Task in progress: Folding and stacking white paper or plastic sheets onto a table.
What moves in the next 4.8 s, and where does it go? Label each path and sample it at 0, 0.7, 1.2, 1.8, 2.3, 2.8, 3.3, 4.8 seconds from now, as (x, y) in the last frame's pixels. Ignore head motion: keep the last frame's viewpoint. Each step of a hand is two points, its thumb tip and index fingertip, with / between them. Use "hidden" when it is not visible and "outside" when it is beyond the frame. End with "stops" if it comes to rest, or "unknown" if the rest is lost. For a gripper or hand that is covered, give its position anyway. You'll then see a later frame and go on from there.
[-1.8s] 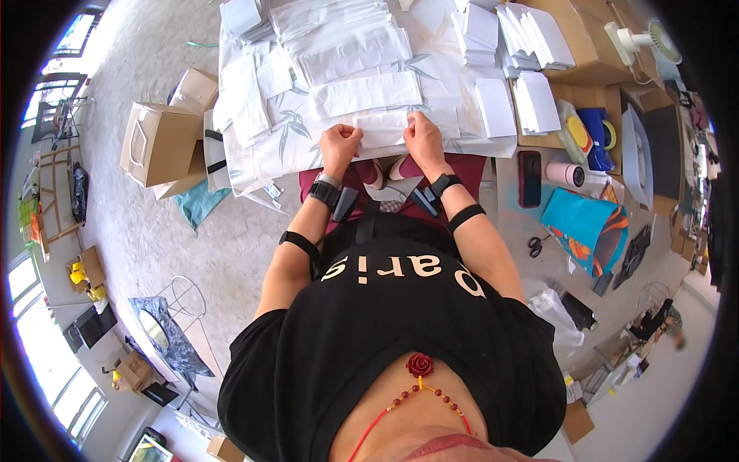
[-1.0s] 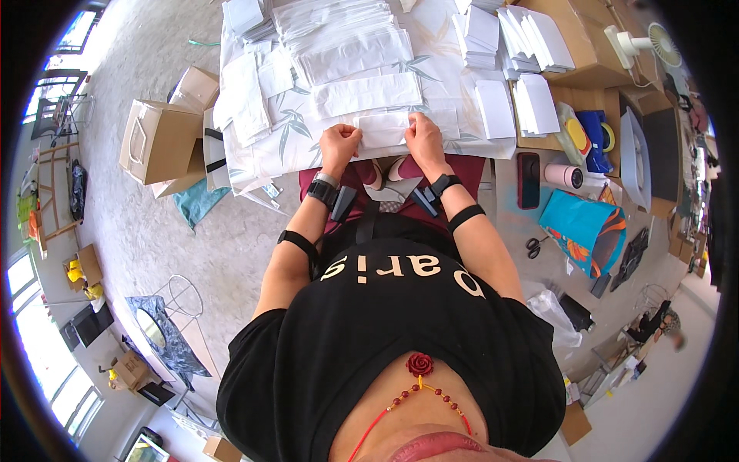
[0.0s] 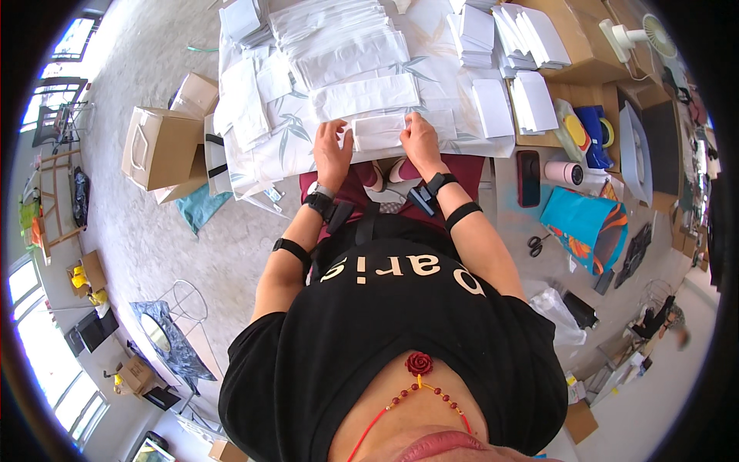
left hand: (351, 134)/(344, 125) (356, 146)/(353, 118) (364, 152)/(363, 120) (360, 155)/(369, 129) (384, 167)/(380, 127) (387, 172)/(377, 128) (381, 171)/(376, 130) (391, 169)/(382, 126)
right hand: (404, 128)/(408, 117) (405, 128)/(407, 117) (402, 129)/(405, 121) (402, 129)/(405, 120) (404, 128)/(407, 118) (408, 131)/(410, 121) (373, 165)/(375, 128) (388, 157)/(389, 122)

